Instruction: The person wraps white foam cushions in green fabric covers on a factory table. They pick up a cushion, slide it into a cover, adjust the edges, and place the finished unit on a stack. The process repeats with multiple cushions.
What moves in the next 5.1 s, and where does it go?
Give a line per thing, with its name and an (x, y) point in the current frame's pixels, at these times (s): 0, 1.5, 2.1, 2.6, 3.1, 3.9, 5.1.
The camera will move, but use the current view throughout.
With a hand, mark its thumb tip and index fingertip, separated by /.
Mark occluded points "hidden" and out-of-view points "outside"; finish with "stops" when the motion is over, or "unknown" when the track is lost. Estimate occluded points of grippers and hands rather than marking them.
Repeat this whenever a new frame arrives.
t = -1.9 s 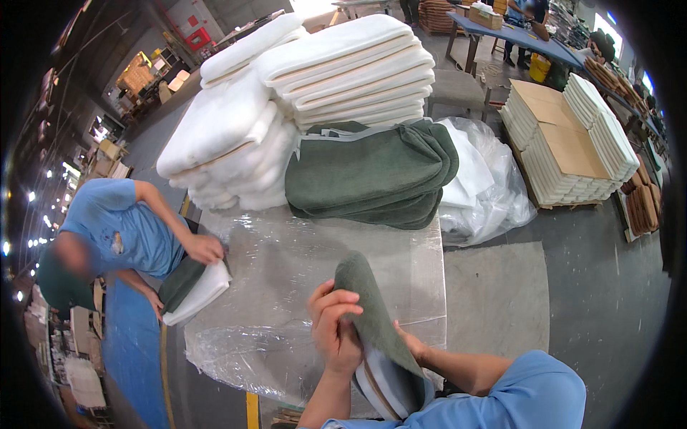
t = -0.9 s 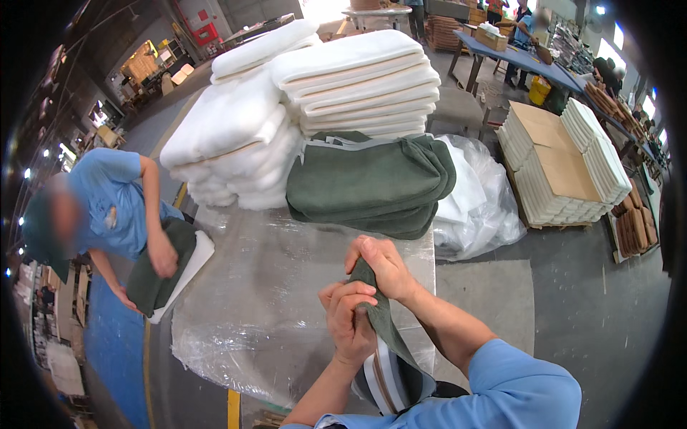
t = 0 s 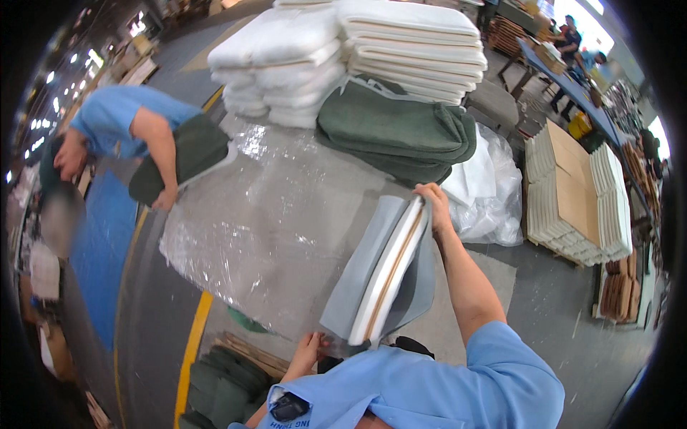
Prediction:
foam cushion in green fabric cover: (384, 272) (378, 305) (396, 295) (386, 329) (392, 313) (392, 310) (391, 298)
left hand: (317, 330)/(323, 331) (329, 344)/(321, 314) (382, 326)/(380, 290) (395, 303)/(382, 292) (398, 287)/(389, 286) (404, 282)/(392, 280) (383, 288)/(376, 280)
right hand: (417, 184)/(416, 191) (452, 240)/(427, 244) (425, 297)/(414, 296) (421, 315)/(413, 308) (406, 307)/(402, 305) (407, 300)/(403, 302) (440, 274)/(425, 278)

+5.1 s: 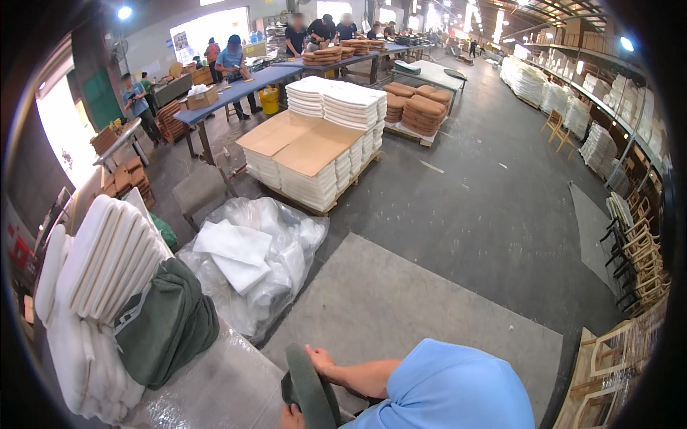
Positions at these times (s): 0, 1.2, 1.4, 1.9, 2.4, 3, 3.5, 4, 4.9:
foam cushion in green fabric cover: (311, 393) (316, 393) (320, 407) (312, 403) (229, 362) (302, 388) (316, 397) (326, 405) (332, 407)
left hand: (295, 400)/(289, 399) (289, 398)/(292, 403) (295, 398)/(295, 404) outside/(287, 428) (204, 379)/(214, 371) (285, 393)/(292, 393) (295, 395)/(301, 399) (298, 376)/(296, 386) (307, 396)/(299, 402)
right hand: (305, 343)/(308, 352) (329, 354)/(323, 332) (337, 411)/(303, 410) (311, 410)/(289, 399) (256, 390)/(253, 355) (315, 388)/(316, 377) (326, 387)/(323, 389) (331, 364)/(331, 372) (337, 348)/(335, 357)

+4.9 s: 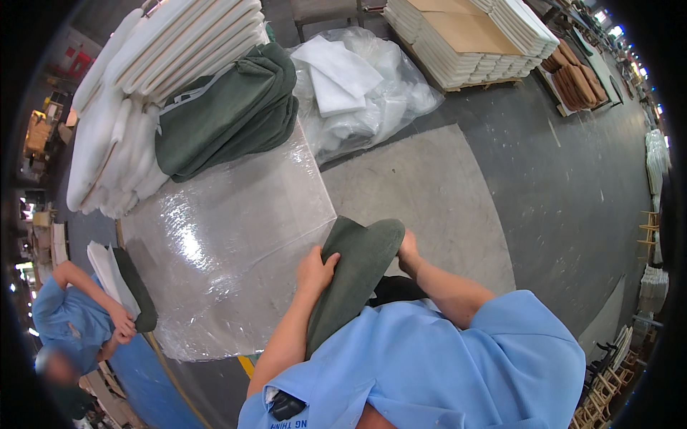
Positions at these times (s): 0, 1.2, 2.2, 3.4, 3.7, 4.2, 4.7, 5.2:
foam cushion in green fabric cover: (350, 277) (342, 291) (301, 294) (286, 280) (291, 277) (297, 268) (298, 271) (292, 272)
left hand: (337, 253)/(323, 255) (293, 336)/(306, 325) (316, 305)/(294, 295) (249, 330)/(244, 324) (267, 318)/(260, 319) (268, 317)/(260, 321) (268, 316)/(258, 325) (289, 261)/(261, 252)
right hand: (393, 220)/(384, 227) (380, 194)/(368, 219) (317, 306)/(295, 290) (291, 206)/(293, 173) (294, 223)/(274, 198) (282, 310)/(256, 297) (290, 269)/(269, 244) (303, 267)/(295, 263)

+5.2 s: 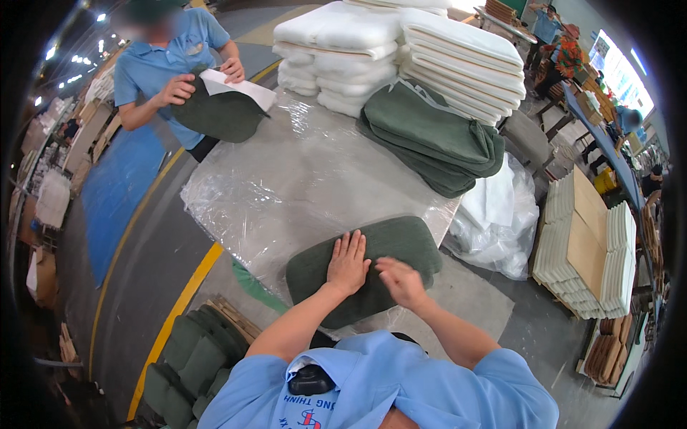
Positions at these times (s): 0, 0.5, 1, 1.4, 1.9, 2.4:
left hand: (369, 261)/(362, 234) (358, 291)/(348, 261) (370, 318)/(381, 288) (377, 286)/(376, 262) (366, 275)/(359, 248) (333, 298)/(330, 277)
right hand: (381, 275)/(378, 267) (413, 264)/(414, 247) (416, 287)/(414, 292) (419, 290)/(419, 295) (391, 275)/(392, 268) (363, 287)/(360, 263)

